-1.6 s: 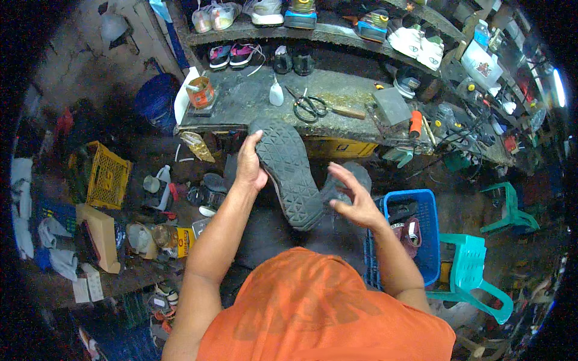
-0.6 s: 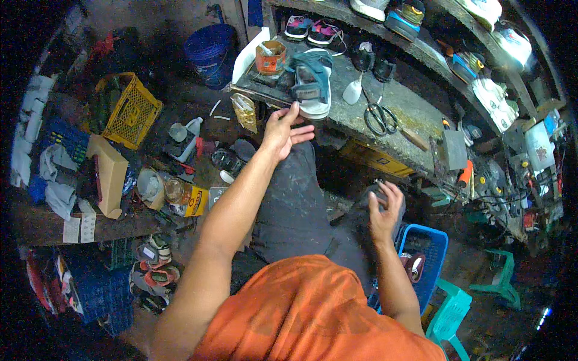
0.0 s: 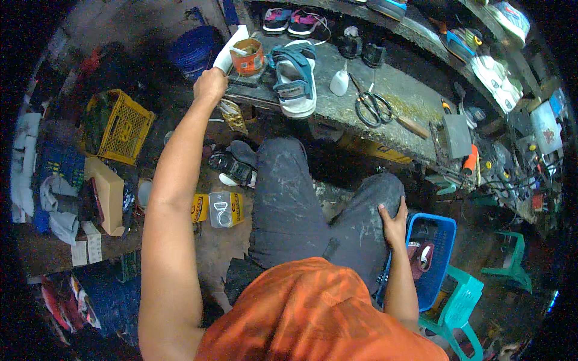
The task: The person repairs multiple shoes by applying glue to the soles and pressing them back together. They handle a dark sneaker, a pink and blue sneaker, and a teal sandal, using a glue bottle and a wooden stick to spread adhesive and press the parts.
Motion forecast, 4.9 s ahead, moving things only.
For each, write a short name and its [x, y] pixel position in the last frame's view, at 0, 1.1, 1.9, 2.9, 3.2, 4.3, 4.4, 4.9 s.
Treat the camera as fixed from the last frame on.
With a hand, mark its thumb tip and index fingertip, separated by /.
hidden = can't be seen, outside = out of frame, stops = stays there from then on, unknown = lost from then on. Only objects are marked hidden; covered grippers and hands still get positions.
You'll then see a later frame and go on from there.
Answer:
teal sandal with white midsole: [294, 79] [294, 79] [278, 190] [293, 218] [291, 218] [283, 165] [281, 157] [279, 168]
dark rubber outsole: hidden hidden [288, 217] [299, 254] [298, 254] [288, 195] [288, 184] [285, 196]
thin wooden stick: hidden [363, 204] [364, 225] [351, 278] [348, 279] [337, 186] [337, 175] [327, 176]
left hand: [226, 77]/[221, 77] [294, 125]/[299, 99] [292, 225]/[281, 195] [310, 257]/[310, 234] [310, 258]/[305, 236] [292, 200]/[296, 159] [290, 195]/[295, 155] [290, 211]/[283, 168]
right hand: [380, 207]/[404, 197] [355, 205]/[354, 198] [359, 230]/[352, 210] [333, 275]/[328, 266] [333, 275]/[328, 266] [314, 198]/[316, 189] [311, 191]/[316, 179] [302, 200]/[303, 178]

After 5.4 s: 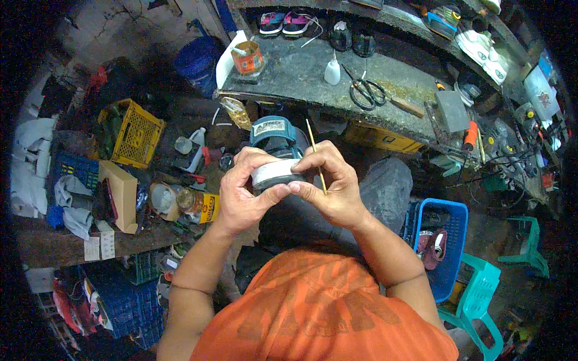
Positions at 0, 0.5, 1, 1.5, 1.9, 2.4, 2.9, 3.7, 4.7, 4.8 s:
teal sandal with white midsole: [275, 152] [286, 164] [292, 172] [293, 171] [294, 173] [295, 171] [293, 170] [266, 144] [282, 167] [280, 167]
dark rubber outsole: [276, 183] [291, 201] [294, 214] [293, 214] [294, 213] [295, 211] [293, 210] [275, 172] [279, 189] [278, 188]
thin wooden stick: [316, 156] [356, 213] [347, 218] [344, 216] [345, 219] [344, 223] [341, 223] hidden [372, 183] [367, 194]
left hand: [289, 190]/[280, 163] [305, 205]/[297, 181] [311, 215]/[307, 191] [310, 216]/[305, 192] [310, 216]/[307, 191] [309, 214]/[307, 188] [309, 214]/[305, 187] [176, 182]/[199, 147] [286, 204]/[270, 181] [284, 203]/[269, 180]
right hand: [291, 188]/[294, 160] [340, 216]/[329, 203] [328, 215]/[325, 210] [323, 213]/[322, 206] [325, 214]/[323, 206] [322, 216]/[322, 208] [321, 216]/[320, 209] [364, 163]/[363, 155] [404, 190]/[374, 155] [402, 196]/[370, 164]

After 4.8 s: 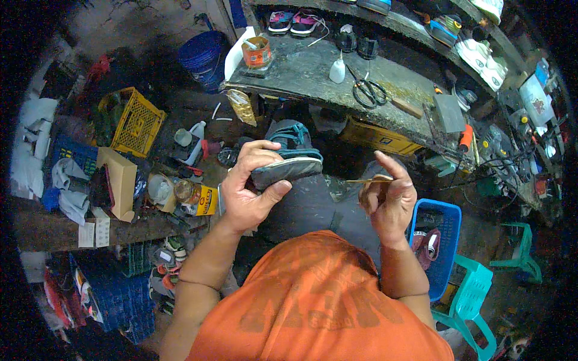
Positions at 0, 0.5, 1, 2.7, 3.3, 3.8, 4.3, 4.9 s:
teal sandal with white midsole: [291, 151] [292, 164] [302, 174] [289, 159] [298, 162] stops
dark rubber outsole: [287, 171] [291, 190] [301, 208] [284, 182] [298, 186] stops
thin wooden stick: [370, 180] [361, 181] [357, 220] [333, 214] [338, 214] stops
left hand: [293, 186]/[279, 163] [296, 200]/[289, 185] [315, 212]/[310, 198] [286, 185]/[283, 175] [297, 189]/[300, 177] stops
right hand: [403, 182]/[373, 154] [363, 200]/[354, 179] [355, 226]/[347, 212] [315, 211]/[311, 196] [325, 206]/[317, 196] [321, 209]/[316, 195] [324, 205]/[318, 193] [326, 203]/[318, 193]

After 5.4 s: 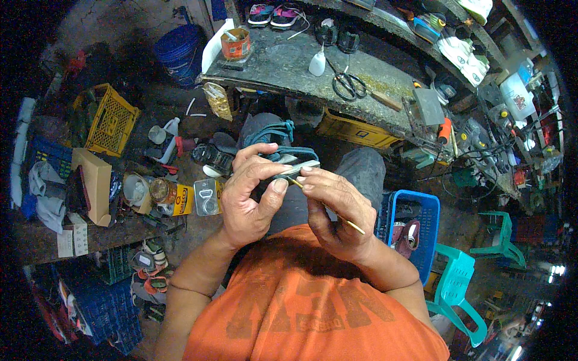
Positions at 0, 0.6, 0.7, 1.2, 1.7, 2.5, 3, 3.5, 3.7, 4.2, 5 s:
teal sandal with white midsole: [284, 152] [285, 152] [284, 152] [285, 157] [290, 160] [295, 163] [295, 164] [294, 164] [295, 164] [301, 139] [293, 140]
dark rubber outsole: [285, 177] [287, 178] [287, 178] [280, 194] [287, 203] [289, 205] [288, 208] [287, 206] [287, 204] [274, 175] [276, 160]
thin wooden stick: [326, 205] [327, 208] [327, 205] [344, 207] [345, 214] [348, 213] [351, 215] [352, 213] [350, 212] [366, 184] [338, 167]
left hand: [285, 183]/[288, 168] [285, 184]/[288, 170] [284, 184]/[287, 170] [295, 198]/[293, 179] [302, 206]/[303, 189] [306, 207]/[307, 192] [305, 208]/[306, 194] [302, 207]/[303, 192] [302, 203]/[302, 189] [228, 152]/[232, 134] [205, 145]/[228, 123]
right hand: [312, 196]/[306, 188] [313, 200]/[305, 191] [314, 200]/[306, 192] [319, 204]/[316, 191] [325, 212]/[322, 198] [332, 211]/[328, 199] [333, 212]/[326, 199] [330, 210]/[326, 198] [329, 209]/[326, 197] [348, 183]/[348, 163] [310, 186]/[323, 158]

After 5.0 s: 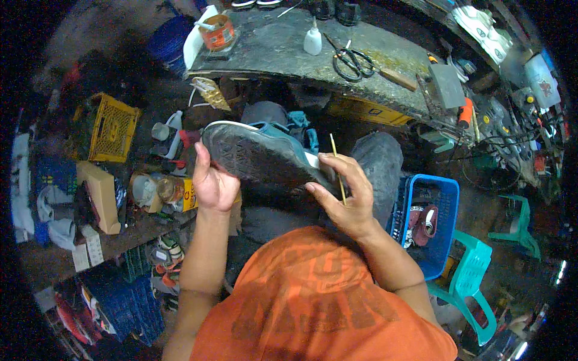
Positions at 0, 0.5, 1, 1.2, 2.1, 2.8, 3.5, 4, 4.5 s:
teal sandal with white midsole: [284, 137] [299, 152] [270, 155] [267, 168] [262, 182] [258, 162] [259, 175] [264, 177] [256, 185]
dark rubber outsole: [266, 162] [270, 159] [269, 139] [278, 154] [306, 124] [301, 122] [315, 156] [335, 165] [331, 182]
thin wooden stick: [338, 169] [363, 96] [376, 51] stops
left hand: [189, 154]/[211, 126] [231, 133]/[239, 123] [238, 127]/[229, 116] [275, 155]/[226, 119] [265, 184]/[227, 127] [262, 171]/[249, 110] [272, 181]/[265, 153] [280, 192]/[271, 165] [280, 213]/[270, 215]
right hand: [309, 188]/[322, 157] [371, 57]/[388, 50] [297, 186]/[302, 145] [308, 204]/[308, 171] [357, 117]/[351, 121] [295, 110]/[304, 93] [313, 121]/[314, 124] [340, 121]/[335, 129] [344, 153]/[337, 158]

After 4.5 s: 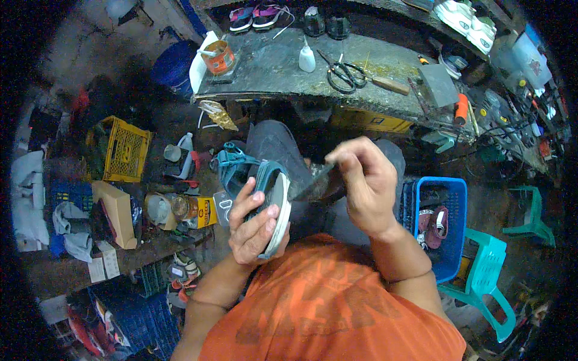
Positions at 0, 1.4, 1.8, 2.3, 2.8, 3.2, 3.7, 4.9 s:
teal sandal with white midsole: [262, 194] [296, 174] [298, 185] [263, 151] [290, 218] [242, 190] [275, 165] hidden
dark rubber outsole: [321, 183] [336, 211] [349, 231] [292, 187] [273, 183] [269, 66] [262, 62] [245, 115]
left hand: [285, 220]/[274, 219] [311, 235]/[333, 183] [303, 223]/[306, 158] [220, 144]/[263, 117] [217, 155]/[253, 133] [180, 166]/[210, 140] [195, 134]/[234, 100] [214, 144]/[222, 139]
right hand: [336, 158]/[331, 164] [332, 229]/[340, 203] [356, 243]/[369, 223] [282, 204]/[285, 175] [304, 210]/[304, 157] [260, 85]/[295, 65] [341, 174]/[306, 173] [397, 91]/[404, 79]

